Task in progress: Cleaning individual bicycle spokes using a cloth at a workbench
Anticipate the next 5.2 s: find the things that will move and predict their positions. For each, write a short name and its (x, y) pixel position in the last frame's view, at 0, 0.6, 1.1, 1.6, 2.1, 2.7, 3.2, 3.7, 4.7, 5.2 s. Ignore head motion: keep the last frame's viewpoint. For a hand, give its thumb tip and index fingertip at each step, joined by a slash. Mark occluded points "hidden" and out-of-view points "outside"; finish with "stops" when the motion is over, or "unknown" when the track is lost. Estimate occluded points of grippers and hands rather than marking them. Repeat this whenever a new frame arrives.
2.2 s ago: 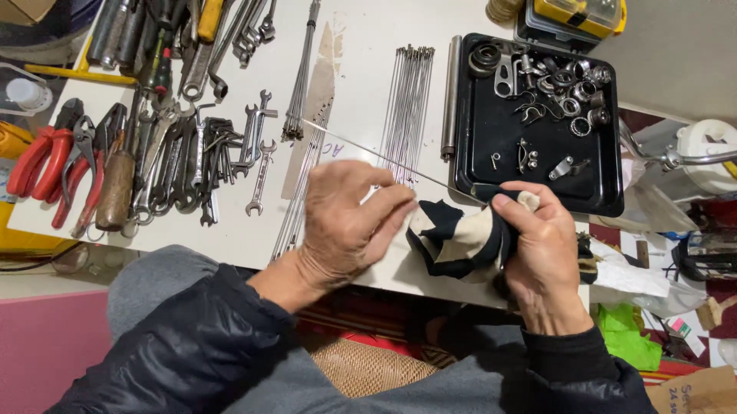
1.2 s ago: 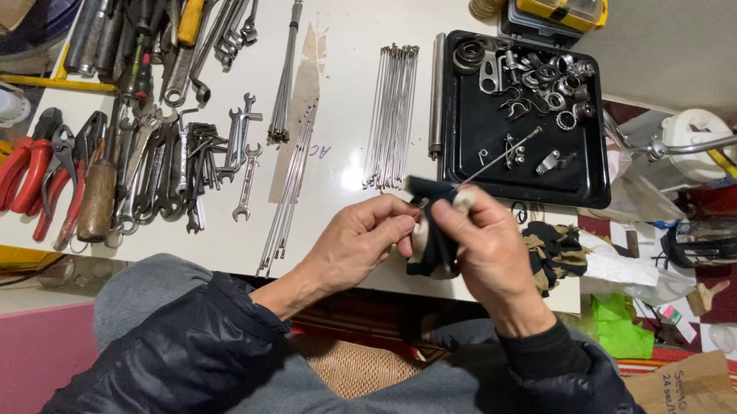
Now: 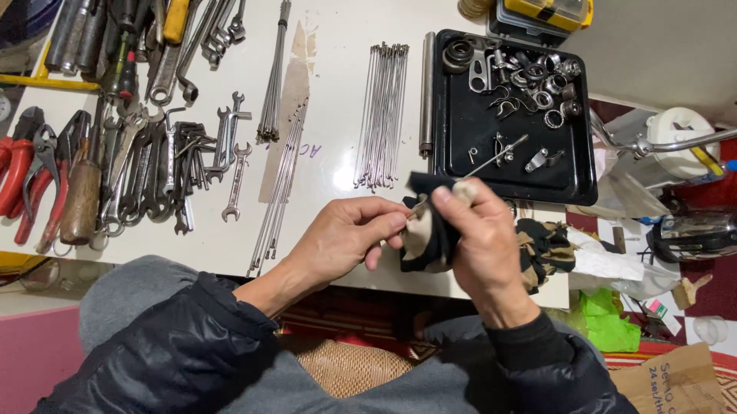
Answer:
steel bicycle spoke: (461, 181) (485, 185) (483, 189) (486, 166) (464, 185) (414, 136) (417, 146) (421, 156) (454, 190) (413, 239)
black and cream striped cloth: (431, 225) (469, 213) (478, 207) (439, 223) (455, 209) (408, 213) (428, 218) (418, 234) (473, 196) (465, 206)
left hand: (402, 218)/(413, 214) (394, 241)/(397, 234) (391, 238)/(402, 247) (396, 231)/(399, 226) (405, 222)/(416, 205) (396, 208)/(391, 201) (388, 198)/(383, 191) (404, 213)/(403, 222) (397, 229)/(407, 232) (400, 256)/(399, 255)
right hand: (436, 190)/(453, 212) (510, 166)/(516, 178) (525, 149)/(531, 161) (452, 185)/(457, 191) (484, 169)/(490, 187) (410, 233)/(437, 167) (468, 186)/(445, 184) (434, 203)/(428, 222) (522, 156)/(556, 146) (497, 172)/(511, 159)

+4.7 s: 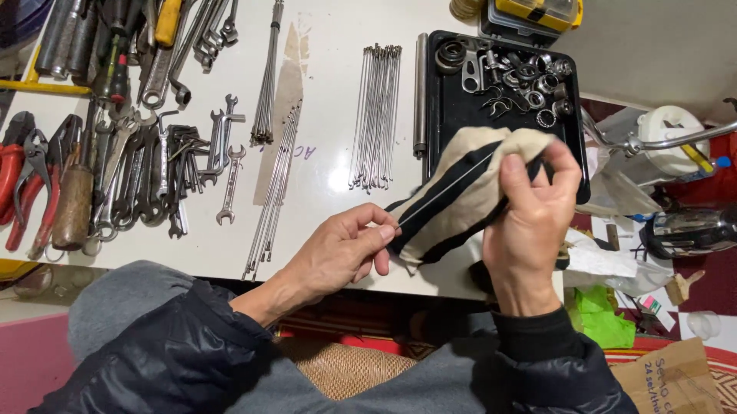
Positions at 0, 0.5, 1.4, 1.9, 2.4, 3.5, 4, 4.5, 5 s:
steel bicycle spoke: (447, 190) (407, 239) (398, 239) (399, 255) (400, 258) (394, 252) (397, 247) (410, 237) (407, 230)
black and cream striped cloth: (466, 195) (458, 205) (450, 207) (455, 205) (445, 201) (430, 202) (419, 209) (433, 197) (428, 195)
left hand: (391, 229)/(401, 232) (395, 256)/(394, 255) (393, 256)/(387, 247) (399, 273)/(397, 260) (397, 273)/(403, 273) (397, 272)/(392, 264) (401, 263)/(398, 260) (404, 241)/(422, 244) (403, 245)/(404, 237)
right hand: (514, 155)/(547, 144) (489, 171)/(502, 158) (472, 172)/(485, 160) (485, 175)/(497, 160) (483, 172)/(495, 153) (477, 169)/(492, 155) (460, 178)/(456, 168) (490, 153)/(484, 150) (488, 151)/(486, 152)

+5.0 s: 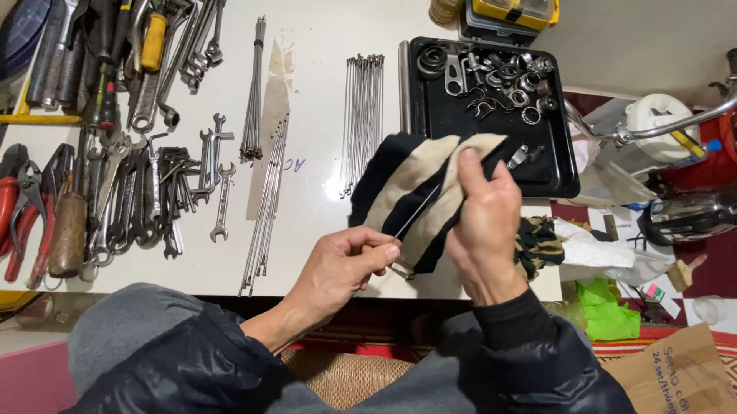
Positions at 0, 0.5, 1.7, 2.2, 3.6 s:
steel bicycle spoke: (398, 236) (401, 245) (392, 256) (393, 246) (382, 231)
black and cream striped cloth: (417, 199) (427, 198) (440, 209) (453, 203) (399, 217)
left hand: (395, 250)/(396, 243) (396, 248)/(413, 253) (395, 265)/(390, 266) (386, 262)/(392, 260) (386, 242)/(387, 241)
right hand: (472, 152)/(471, 153) (475, 150)/(474, 154) (467, 155)/(473, 156) (493, 145)/(500, 149) (412, 187)/(420, 165)

